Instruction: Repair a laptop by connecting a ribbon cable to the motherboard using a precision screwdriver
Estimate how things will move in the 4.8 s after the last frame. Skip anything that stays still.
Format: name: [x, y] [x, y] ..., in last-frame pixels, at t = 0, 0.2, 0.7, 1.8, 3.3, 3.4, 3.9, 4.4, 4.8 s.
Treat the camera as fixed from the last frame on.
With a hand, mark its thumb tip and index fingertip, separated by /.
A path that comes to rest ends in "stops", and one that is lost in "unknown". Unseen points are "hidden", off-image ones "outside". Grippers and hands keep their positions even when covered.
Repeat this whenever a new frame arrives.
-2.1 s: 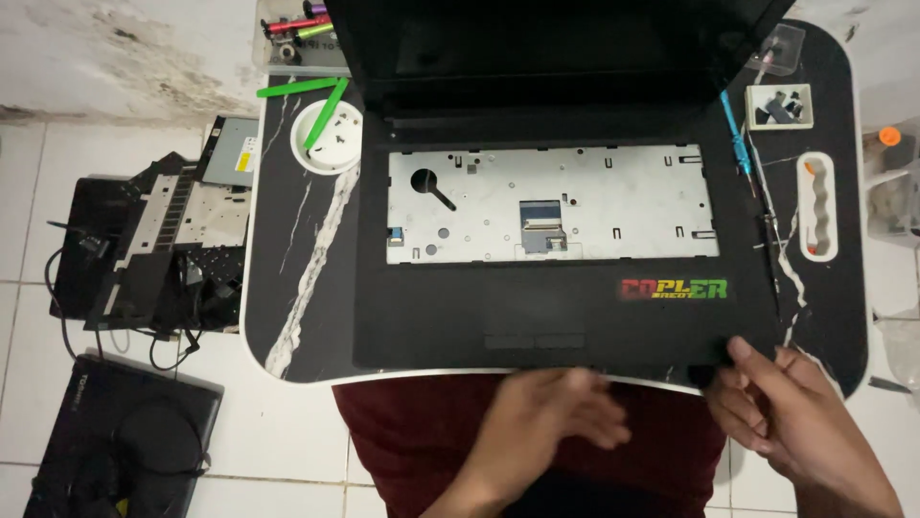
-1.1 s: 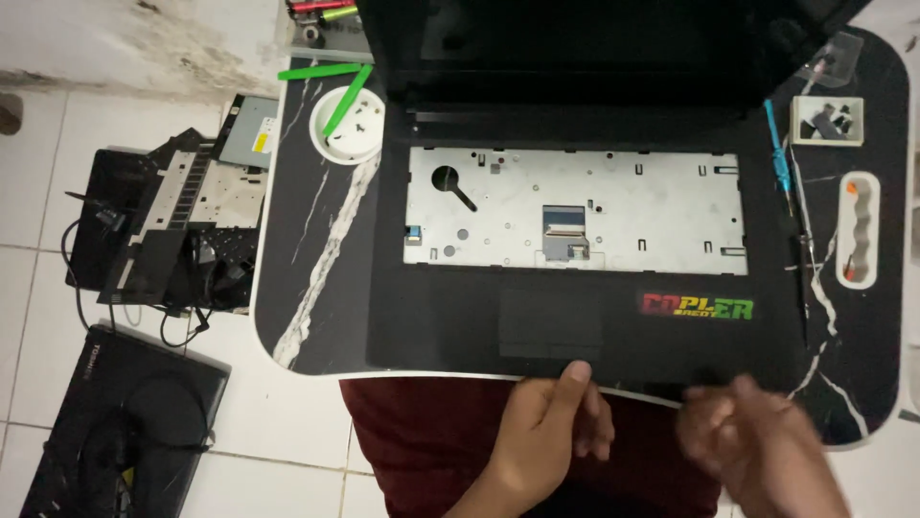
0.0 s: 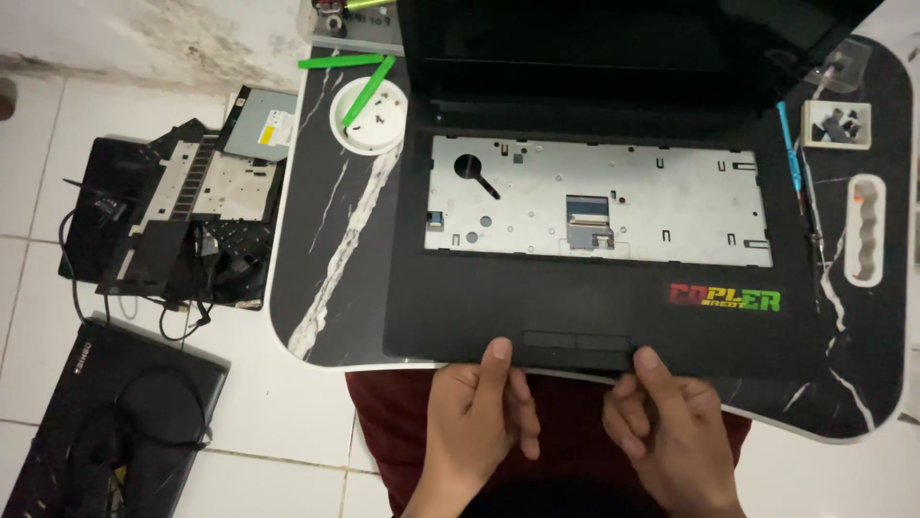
black laptop without keyboard: [595, 161] [594, 164] [603, 167] [602, 160] [608, 166] [606, 170] [599, 174] stops
left hand: [498, 341]/[526, 406] [501, 339]/[512, 415] [399, 326]/[413, 392] [531, 163]/[504, 95] [429, 119]/[429, 112] [428, 115]/[430, 109] [424, 132]/[411, 110] [402, 231]/[392, 227] [408, 229]/[401, 227]
right hand: [653, 355]/[624, 395] [650, 351]/[615, 393] [632, 352]/[581, 396] [631, 155]/[635, 100] [794, 126]/[802, 137] [797, 129]/[802, 139] [799, 189]/[805, 158] [786, 278]/[784, 269] [786, 300]/[788, 279]

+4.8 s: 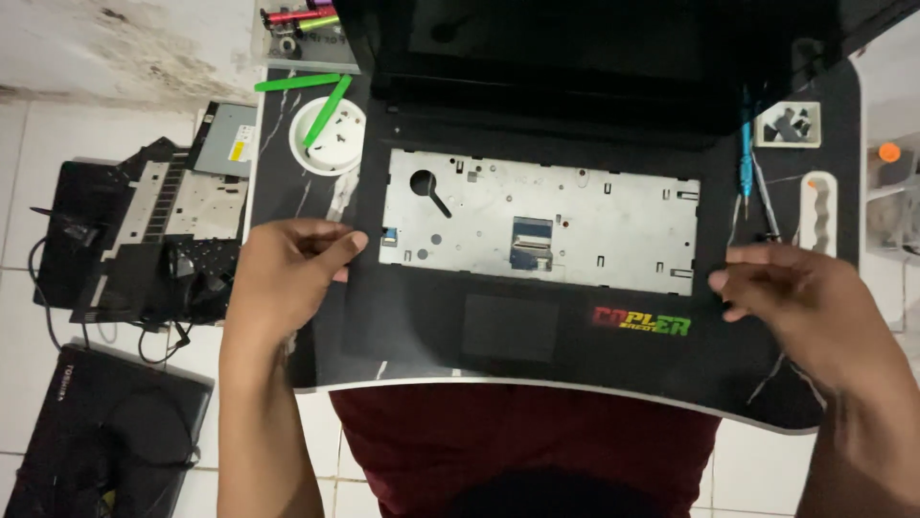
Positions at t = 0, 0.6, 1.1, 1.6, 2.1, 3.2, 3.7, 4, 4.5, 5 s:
black laptop without keyboard: [543, 183] [529, 174] [529, 173] [540, 171] [540, 167] [544, 170] [548, 164] [551, 166] [550, 171] [551, 178]
left hand: [357, 242]/[353, 239] [392, 245]/[338, 218] [389, 243]/[339, 218] [563, 351]/[583, 312] [605, 374]/[641, 341] [550, 379]/[560, 370] [462, 358]/[464, 357] [465, 356]/[474, 351] [512, 369]/[523, 355] [520, 374]/[537, 359]
right hand: [725, 289]/[729, 268] [685, 350]/[715, 343] [692, 355]/[716, 336] [695, 349]/[686, 329] [708, 330]/[694, 343] [749, 295]/[725, 326] [756, 284]/[731, 313] [760, 286]/[734, 318] [751, 295]/[731, 333] [745, 304]/[730, 328]

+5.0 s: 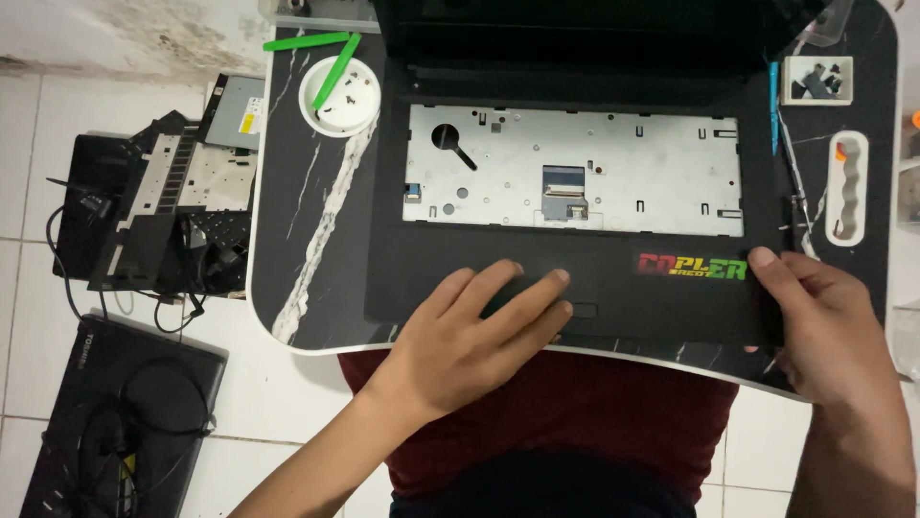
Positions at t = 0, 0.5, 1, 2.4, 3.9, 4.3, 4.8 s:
small blue-tipped ribbon cable: [556, 210] [556, 210] [556, 210] [562, 197] [540, 189] [544, 202] [548, 193]
left hand: [547, 315]/[565, 299] [531, 324]/[560, 287] [554, 333]/[549, 269] [587, 263]/[571, 205] [506, 199]/[515, 182] [558, 261]/[562, 204] [565, 251]/[553, 202]
right hand: [770, 255]/[753, 281] [756, 321]/[787, 304] [756, 291]/[785, 278] [752, 296]/[776, 268] [722, 165]/[720, 161] [758, 132]/[753, 143] [771, 143]/[770, 135]

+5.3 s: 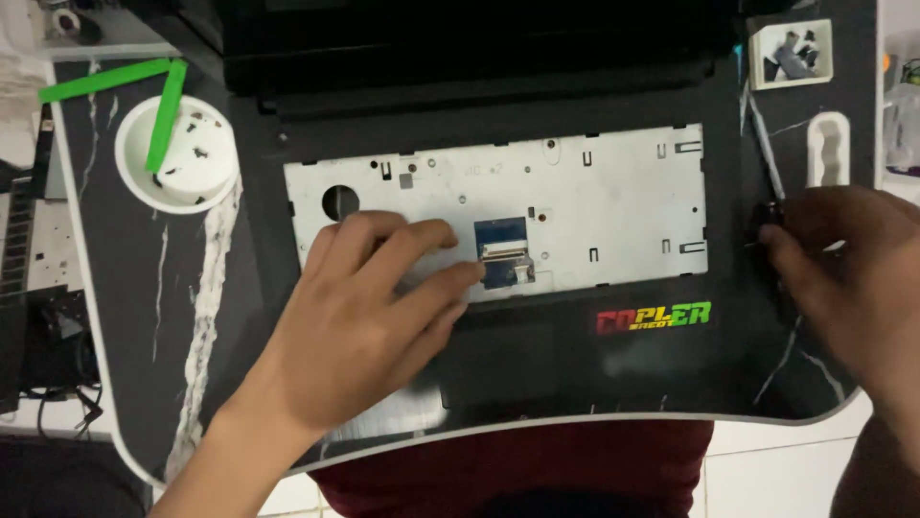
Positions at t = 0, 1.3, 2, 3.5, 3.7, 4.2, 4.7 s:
thin silver precision tool: [768, 155] [775, 231] [620, 267] [602, 275] [600, 284] [666, 263] [665, 235]
small blue-tipped ribbon cable: [499, 275] [506, 265] [501, 268] [510, 267] [511, 265] [516, 262] [520, 258]
left hand: [451, 302]/[477, 270] [452, 300]/[491, 267] [446, 297]/[484, 270] [491, 307]/[501, 269] [504, 292]/[516, 259] [519, 261]/[522, 262] [513, 286]/[529, 264]
right hand: [784, 242]/[796, 215] [775, 260]/[765, 231] [651, 276]/[632, 260] [625, 289]/[608, 269] [626, 300]/[611, 280] [693, 289]/[673, 258] [595, 300]/[589, 286]

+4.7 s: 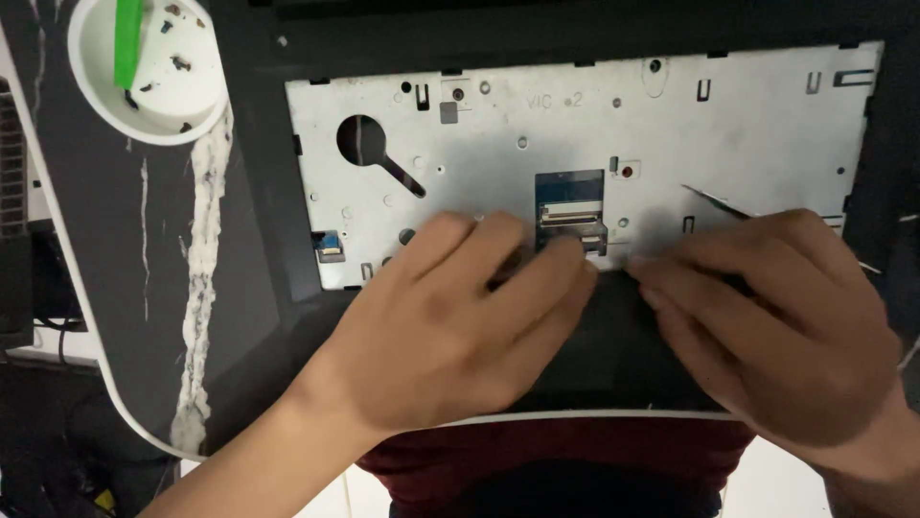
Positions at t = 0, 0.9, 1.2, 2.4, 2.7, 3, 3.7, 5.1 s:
left hand: [557, 283]/[582, 256] [546, 252]/[561, 249] [564, 258]/[553, 255] [579, 249]/[572, 252] [563, 215]/[566, 213] [568, 258]/[571, 237] [582, 258]/[557, 262] [582, 267]/[574, 254]
right hand: [654, 295]/[651, 280] [652, 291]/[661, 291] [660, 282]/[648, 255] [608, 264]/[617, 247] [599, 260]/[610, 248] [597, 262]/[610, 250] [621, 259]/[620, 242] [619, 246]/[618, 239]

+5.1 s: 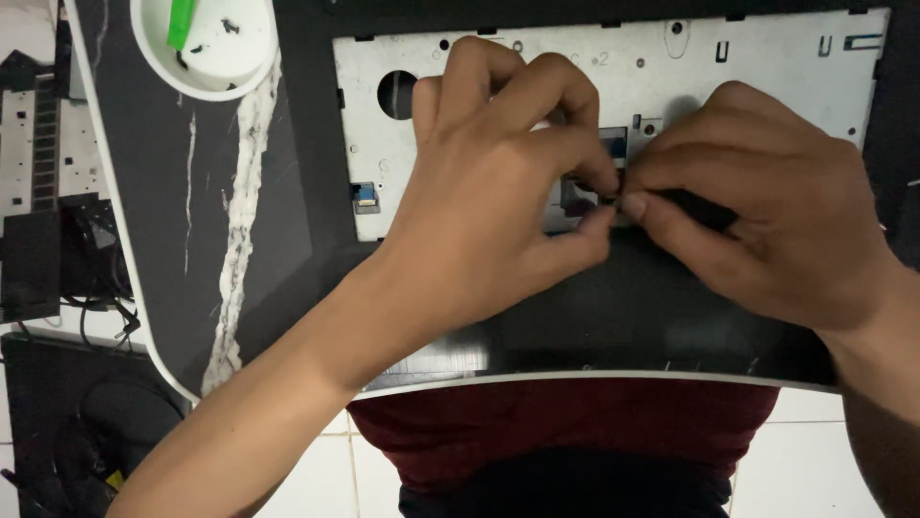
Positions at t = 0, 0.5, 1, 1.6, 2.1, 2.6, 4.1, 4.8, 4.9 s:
thin silver precision tool: [792, 175] [792, 175] [792, 175] [792, 175] [792, 175] [792, 175] [792, 175] [801, 148] [804, 150]
left hand: [603, 214]/[596, 198] [605, 210]/[588, 220] [602, 203]/[592, 214] [605, 202]/[591, 210] [580, 214]/[588, 208] [597, 206]/[603, 172] [565, 231]/[595, 191] [569, 217]/[625, 205] [574, 219]/[624, 200]
right hand: [636, 204]/[635, 196] [635, 210]/[638, 192] [640, 213]/[640, 188] [649, 176]/[643, 170] [638, 211]/[632, 195] [639, 229]/[638, 214] [681, 214]/[682, 202] [810, 153]/[800, 127] [814, 154]/[810, 124]

